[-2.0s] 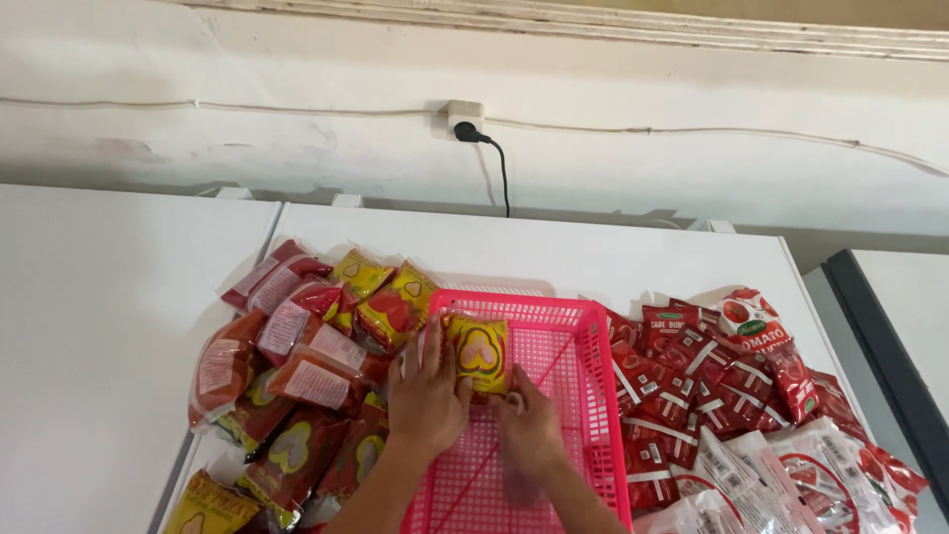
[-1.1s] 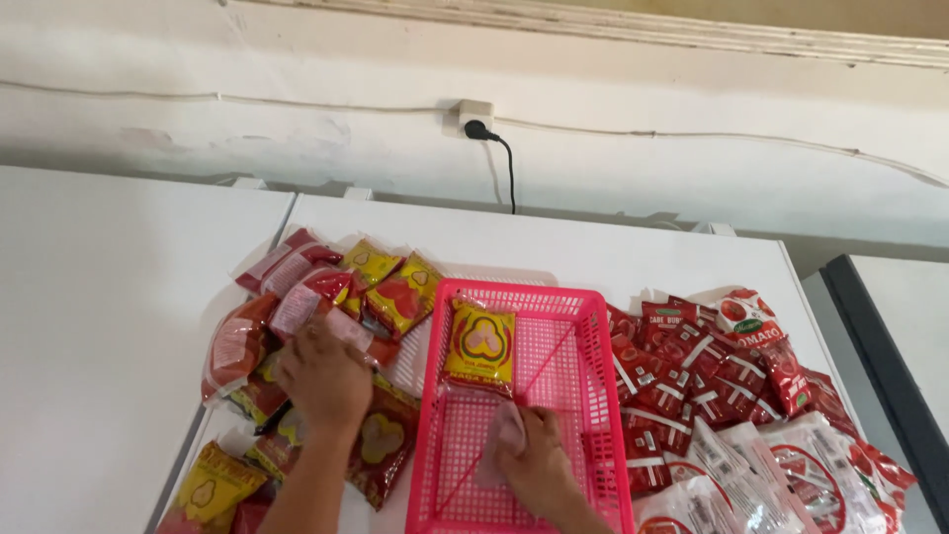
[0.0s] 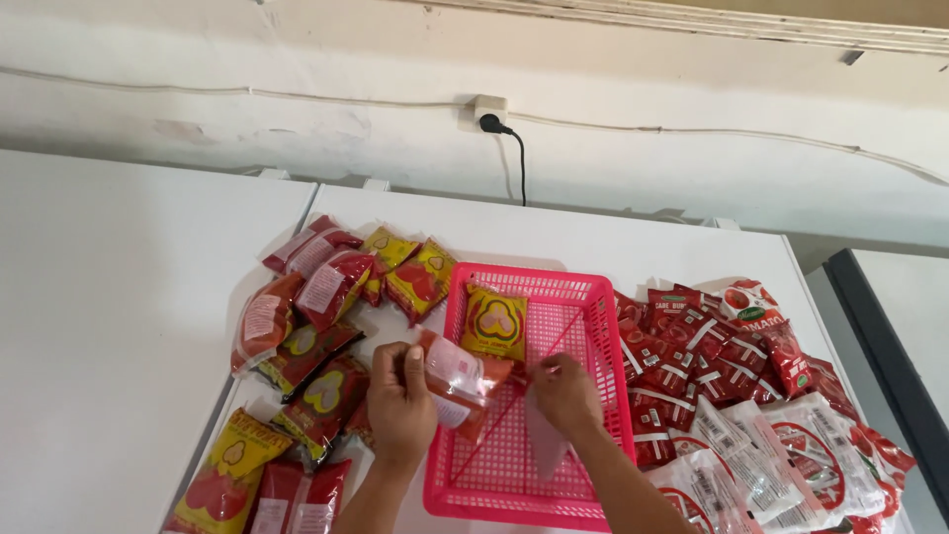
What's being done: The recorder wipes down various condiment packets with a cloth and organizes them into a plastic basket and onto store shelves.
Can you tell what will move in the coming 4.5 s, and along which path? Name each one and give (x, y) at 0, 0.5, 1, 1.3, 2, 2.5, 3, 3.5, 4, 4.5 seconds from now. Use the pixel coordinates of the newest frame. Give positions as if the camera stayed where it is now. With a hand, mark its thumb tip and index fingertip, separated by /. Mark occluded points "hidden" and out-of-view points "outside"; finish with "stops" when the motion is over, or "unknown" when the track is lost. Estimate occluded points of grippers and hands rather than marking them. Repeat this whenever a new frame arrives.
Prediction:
pale pink cloth: (546, 433) (575, 403) (606, 371) (626, 351) (576, 351) (531, 462) (585, 387) (589, 369) (526, 424) hidden
yellow chili sauce packet: (495, 322) (495, 322) (495, 322) (533, 319) (498, 319) (511, 322) stops
yellow chili sauce packet: (457, 383) (474, 416) (470, 428) (471, 430) (471, 435) (507, 398) (511, 391) (529, 417) (520, 405) (563, 408)
left hand: (414, 353)/(416, 352) (471, 342)/(467, 332) (469, 359)/(429, 337) (468, 364)/(438, 344) (474, 362)/(432, 336) (452, 322)/(477, 314) (500, 399)/(531, 382) (511, 437)/(532, 395) (474, 389)/(523, 392) (536, 414)/(557, 385)
right hand: (539, 367)/(551, 363) (556, 348)/(570, 361) (563, 334)/(577, 318) (535, 382)/(534, 307) (505, 327)/(509, 306) (541, 387)/(528, 376) (567, 392)/(571, 360) (580, 364)/(572, 350) (506, 427)/(494, 401) (595, 372)/(570, 364)

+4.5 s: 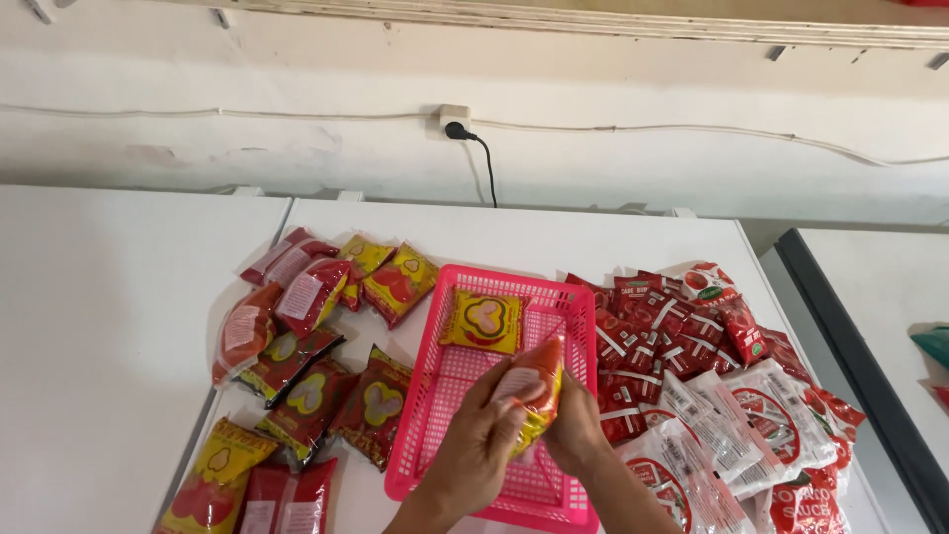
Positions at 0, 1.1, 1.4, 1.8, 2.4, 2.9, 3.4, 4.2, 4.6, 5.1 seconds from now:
pale pink cloth: hidden (520, 366) (493, 405) (518, 361) (489, 431) (498, 443) (508, 451) (531, 430) (523, 431) (518, 435)
yellow chili sauce packet: (529, 393) (499, 411) (484, 420) (488, 423) (470, 397) (492, 451) (488, 461) (474, 384) (465, 372) (438, 379)
left hand: (502, 399)/(522, 371) (518, 432)/(513, 390) (472, 382)/(492, 391) (481, 369)/(524, 375) (427, 367)/(474, 369) (448, 393)/(499, 390) (431, 395)/(489, 395) (473, 391)/(508, 346) (463, 388)/(471, 352) (426, 385)/(429, 344)
right hand: (560, 358)/(537, 353) (511, 364)/(498, 344) (496, 383)/(480, 361) (507, 359)/(503, 343) (490, 433)/(472, 412) (515, 480)/(499, 450) (517, 511)/(498, 472) (516, 421)/(529, 410) (513, 418)/(525, 435) (511, 423)/(530, 428)

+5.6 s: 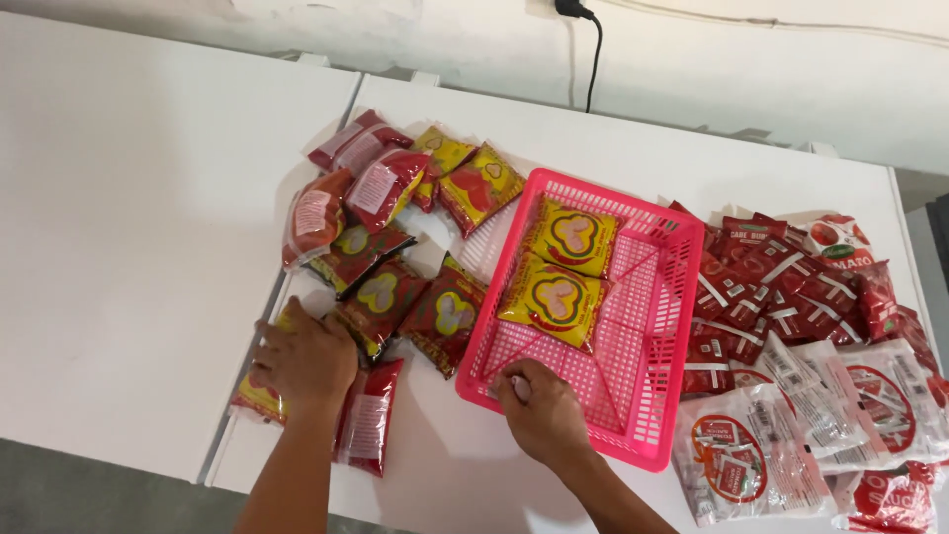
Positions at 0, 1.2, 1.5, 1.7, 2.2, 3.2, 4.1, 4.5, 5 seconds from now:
pale pink cloth: (520, 389) (617, 380) (557, 321) (589, 302) (546, 399) (650, 345) (606, 427) (642, 458) (612, 442)
yellow-red tomato sauce packet: (270, 374) (538, 342) (563, 389) (581, 387) (544, 346) (610, 408) (588, 326) (595, 371) (574, 376)
left hand: (332, 316)/(298, 297) (537, 345)/(558, 336) (568, 405)/(584, 379) (565, 378)/(596, 372) (507, 321)/(558, 343) (600, 375)/(616, 383) (603, 364)/(604, 334) (549, 320)/(560, 330) (564, 361)/(544, 315)
right hand: (499, 379)/(508, 376) (576, 366)/(589, 349) (573, 344)/(561, 314) (605, 315)/(593, 290) (566, 408)/(547, 382) (663, 340)/(605, 342) (633, 377)/(615, 379) (644, 370)/(619, 366) (603, 364)/(626, 354)

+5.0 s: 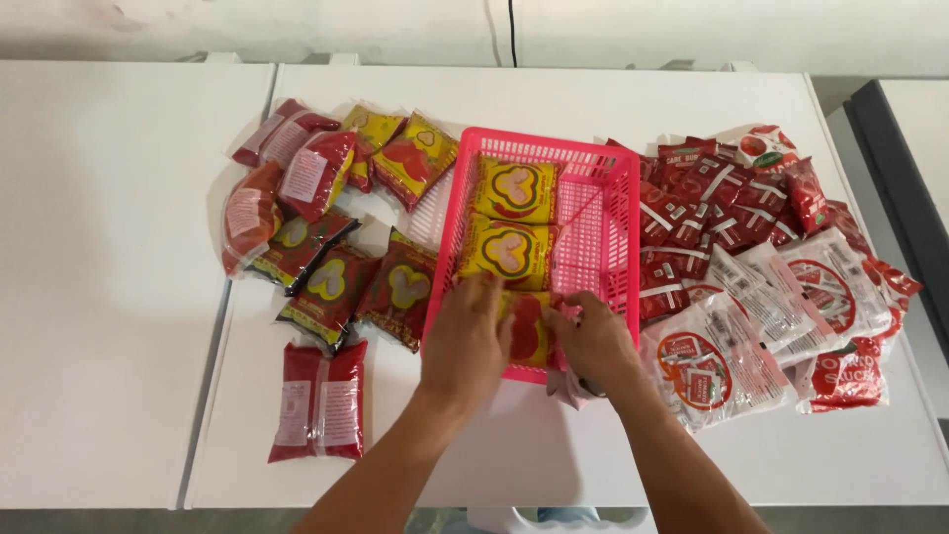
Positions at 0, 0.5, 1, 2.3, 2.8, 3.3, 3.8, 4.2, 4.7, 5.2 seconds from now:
pale pink cloth: (569, 386) (551, 331) (458, 328) (485, 312) (650, 261) (650, 252) (624, 324) (637, 333) (617, 313) (623, 265)
yellow-red tomato sauce packet: (414, 157) (414, 157) (414, 157) (463, 219) (565, 299) (615, 326) (551, 274) (633, 262) (569, 312) (587, 301)
left hand: (510, 317)/(485, 276) (507, 319)/(486, 283) (421, 228)/(414, 226) (437, 229)/(426, 246) (550, 300)/(570, 277) (585, 343)/(606, 304) (528, 291)/(555, 272) (577, 272)/(548, 253) (562, 283)/(574, 277) (561, 269)/(559, 267)
right hand: (551, 314)/(572, 301) (542, 295)/(553, 285) (479, 308)/(466, 289) (517, 216)/(465, 231) (606, 261)/(617, 241) (645, 249)/(632, 228) (594, 337)/(570, 312) (659, 262)/(633, 249) (620, 288)/(616, 280) (615, 256)/(608, 226)

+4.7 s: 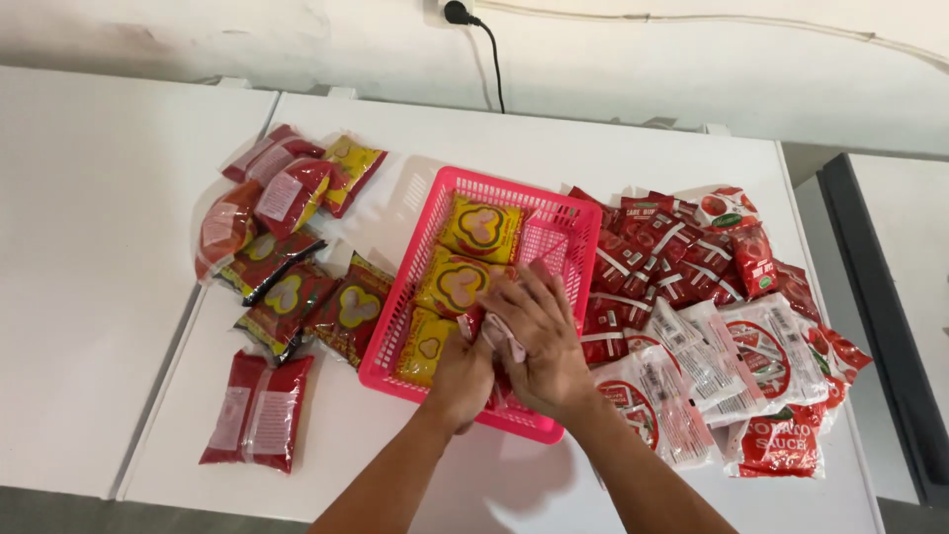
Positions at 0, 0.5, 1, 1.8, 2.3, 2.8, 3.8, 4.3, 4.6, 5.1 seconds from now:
pink plastic basket: (489, 297) (489, 297) (489, 297) (489, 297) (489, 297) (483, 294) (481, 292) (474, 285) (490, 288) (468, 282)
pale pink cloth: (504, 337) (540, 294) (568, 282) (599, 317) (602, 237) hidden hidden (417, 364) (413, 368) (405, 375)
yellow-red tomato sauce packet: (486, 334) (500, 325) (484, 303) (544, 243) (542, 233) (554, 241) (544, 232) (533, 231) stops
yellow-red tomato sauce packet: (292, 196) (292, 196) (292, 196) (292, 196) (292, 196) (292, 196) (292, 196) (292, 196) (292, 196) (299, 178)
left hand: (488, 306)/(509, 302) (481, 292)/(493, 291) (427, 263)/(469, 268) (511, 228)/(517, 240) (519, 219)/(500, 182) (545, 237)/(559, 206) (541, 256)/(536, 199) (387, 267)/(383, 254) (394, 304)/(382, 272) (322, 228)/(303, 193)
right hand: (512, 313)/(506, 306) (531, 284)/(532, 256) (553, 296)/(561, 254) (576, 228)/(577, 251) (572, 229)/(607, 225) (566, 285)/(602, 253) (564, 288)/(601, 254) (397, 362)/(416, 318) (402, 382)/(388, 372) (362, 392)/(374, 364)

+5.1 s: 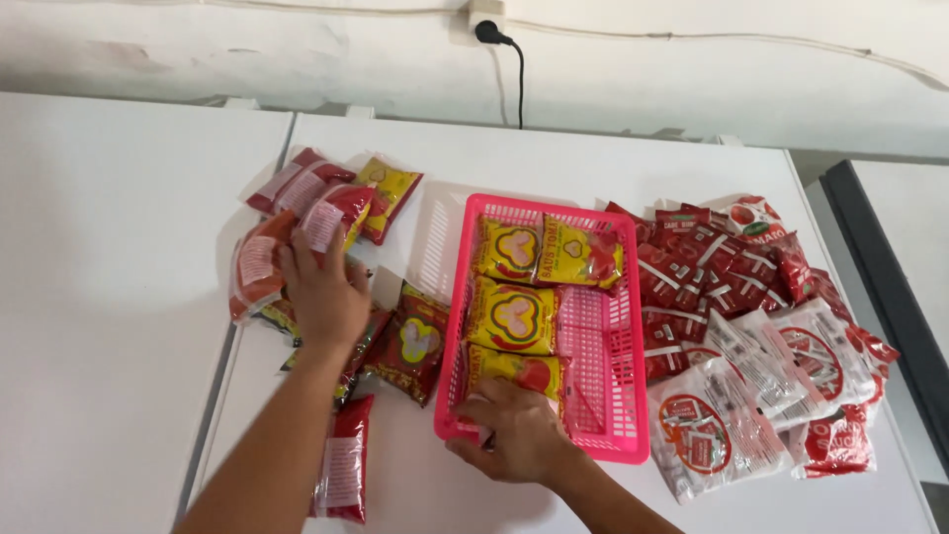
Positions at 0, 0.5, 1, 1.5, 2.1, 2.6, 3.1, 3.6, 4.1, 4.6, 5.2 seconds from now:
pink plastic basket: (544, 322) (543, 321) (561, 331) stops
pale pink cloth: (497, 430) (478, 432) (519, 417) (571, 397) (643, 388) (627, 347) (588, 352) (592, 338) (607, 396) (640, 383) (607, 352)
yellow-red tomato sauce packet: (335, 217) (340, 210) (553, 348) (567, 407) (566, 391) (613, 368) (576, 407) (574, 409) (528, 373) (576, 369) (564, 340)
left hand: (366, 271)/(345, 234) (325, 227)/(323, 219) (477, 340)/(512, 325) (534, 382)/(557, 356) (520, 370)/(562, 348) (600, 384)/(593, 337) (599, 397)/(596, 382) (600, 435)/(588, 374) (516, 349)/(548, 346) (550, 370)/(607, 397) (573, 340)/(537, 324)
right hand: (453, 454)/(459, 421) (450, 443)/(461, 425) (598, 321)/(539, 318) (597, 392)/(587, 348) (577, 408)/(549, 368) (647, 293)/(610, 295) (595, 343)/(589, 340) (583, 341)/(572, 322) (610, 438)/(598, 412) (640, 372)/(631, 327) (615, 324)/(627, 348)

